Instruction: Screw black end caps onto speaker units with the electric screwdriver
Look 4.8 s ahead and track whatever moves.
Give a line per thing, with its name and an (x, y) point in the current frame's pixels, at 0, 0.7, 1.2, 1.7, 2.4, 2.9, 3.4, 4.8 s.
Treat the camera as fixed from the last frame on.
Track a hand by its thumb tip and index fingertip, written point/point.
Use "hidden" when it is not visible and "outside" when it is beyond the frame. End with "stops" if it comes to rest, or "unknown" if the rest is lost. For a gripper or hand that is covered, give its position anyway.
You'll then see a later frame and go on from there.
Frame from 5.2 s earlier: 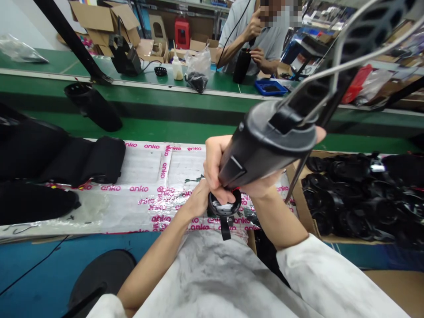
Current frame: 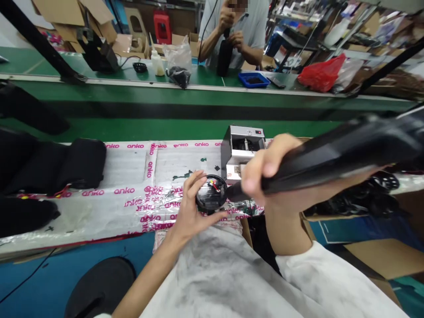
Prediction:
black electric screwdriver: (321, 159) (294, 154) hidden (290, 112) (273, 125) (243, 133) (243, 142) (265, 182)
black cylindrical speaker unit: (211, 195) (217, 178) (214, 174) (211, 174) (210, 174) (212, 180) (213, 187) (179, 100)
left hand: (225, 213)/(205, 179) (209, 193)/(208, 185) (208, 188)/(206, 178) (209, 189)/(207, 179) (210, 192)/(208, 184) unknown
right hand: outside/(276, 173) (343, 154)/(269, 157) unknown

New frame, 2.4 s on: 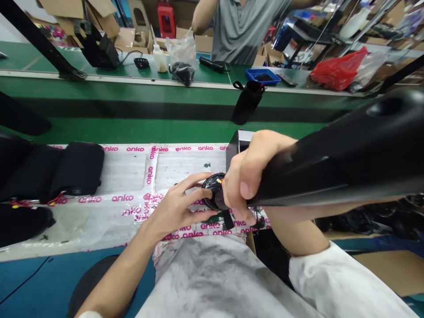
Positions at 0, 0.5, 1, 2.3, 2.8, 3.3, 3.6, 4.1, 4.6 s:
black electric screwdriver: hidden (268, 160) (275, 184) (274, 191) (267, 194) (271, 197) stops
black cylindrical speaker unit: (216, 193) (217, 200) (218, 207) (180, 104) stops
black cylindrical speaker unit: (81, 169) (81, 169) (81, 169) (81, 169) (90, 165) (190, 185) (217, 178) (202, 182) (203, 182)
black end cap with strap: hidden hidden hidden hidden hidden (314, 175) (310, 175) (319, 174) (328, 175)

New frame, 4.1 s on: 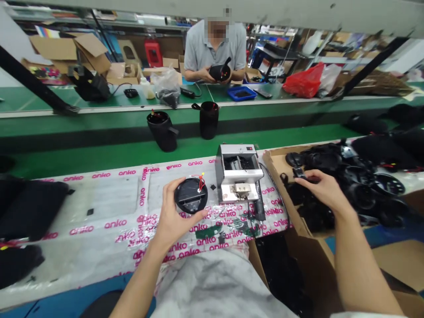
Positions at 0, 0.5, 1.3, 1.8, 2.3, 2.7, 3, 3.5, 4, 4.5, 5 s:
black cylindrical speaker unit: (191, 197) (189, 199) (197, 202) (196, 210) (197, 207) (198, 206) (197, 206) (194, 205) (194, 209) (194, 209) (184, 216)
black end cap with strap: (301, 175) (301, 176) (226, 226) (227, 193) (228, 197) (225, 197) (222, 195) (223, 197) (221, 196) (216, 199) (204, 204)
left hand: (204, 205)/(186, 178) (204, 208)/(192, 179) (214, 193)/(208, 196) (210, 200)/(213, 198) (211, 198)/(212, 196) (206, 200)/(211, 194) (208, 204)/(210, 203) (210, 203)/(210, 204) (211, 201)/(211, 202) (205, 199)/(205, 203) (187, 197)/(190, 193)
right hand: (294, 177)/(302, 179) (305, 185)/(313, 185) (230, 242)/(217, 212) (239, 179)/(213, 179) (239, 197)/(221, 177) (227, 205)/(216, 177) (229, 197)/(214, 178) (230, 195)/(212, 180) (226, 200)/(212, 182) (212, 215)/(207, 183) (200, 233)/(202, 184)

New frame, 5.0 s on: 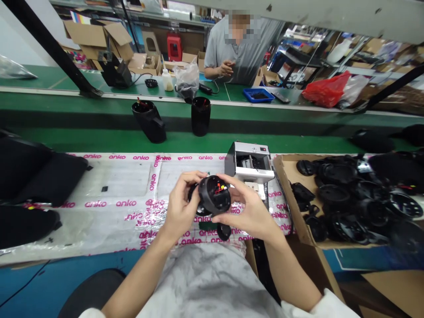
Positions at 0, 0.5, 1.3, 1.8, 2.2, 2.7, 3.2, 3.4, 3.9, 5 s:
black cylindrical speaker unit: (201, 200) (205, 199) (210, 200) (205, 204) (204, 198) (205, 201) stops
black end cap with strap: (215, 194) (205, 195) (210, 196) (205, 201) (204, 196) (205, 198) stops
left hand: (199, 186)/(203, 182) (198, 186)/(204, 178) (214, 188)/(212, 194) (190, 192)/(204, 181) (189, 182)/(205, 179) (188, 197)/(196, 185) (188, 196)/(194, 190) (185, 196)/(197, 183) (195, 181)/(208, 181) (206, 181)/(219, 189)
right hand: (210, 221)/(215, 176) (201, 210)/(214, 186) (200, 213)/(216, 190) (217, 206)/(215, 188) (219, 196)/(219, 191) (221, 199)/(219, 194) (221, 200)/(217, 193) (220, 197)/(215, 191) (216, 196)/(215, 188) (267, 192)/(269, 186)

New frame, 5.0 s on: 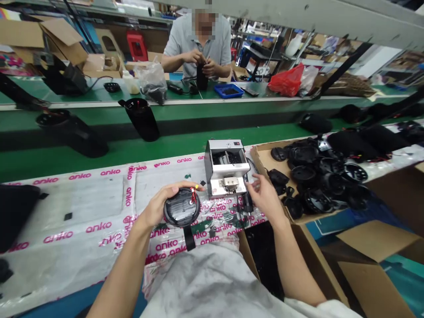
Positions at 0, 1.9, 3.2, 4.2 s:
black cylindrical speaker unit: (182, 208) (195, 216) stops
black end cap with strap: (182, 207) (195, 214) stops
left hand: (181, 187)/(198, 191) (191, 192)/(207, 197) (187, 195)/(198, 194) (211, 226)/(186, 195)

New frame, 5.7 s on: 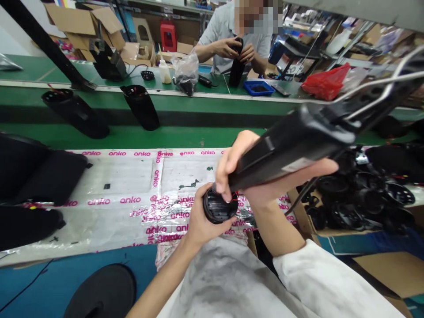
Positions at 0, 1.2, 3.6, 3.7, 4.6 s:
black electric screwdriver: hidden (316, 183) (392, 188) (333, 190) (341, 211)

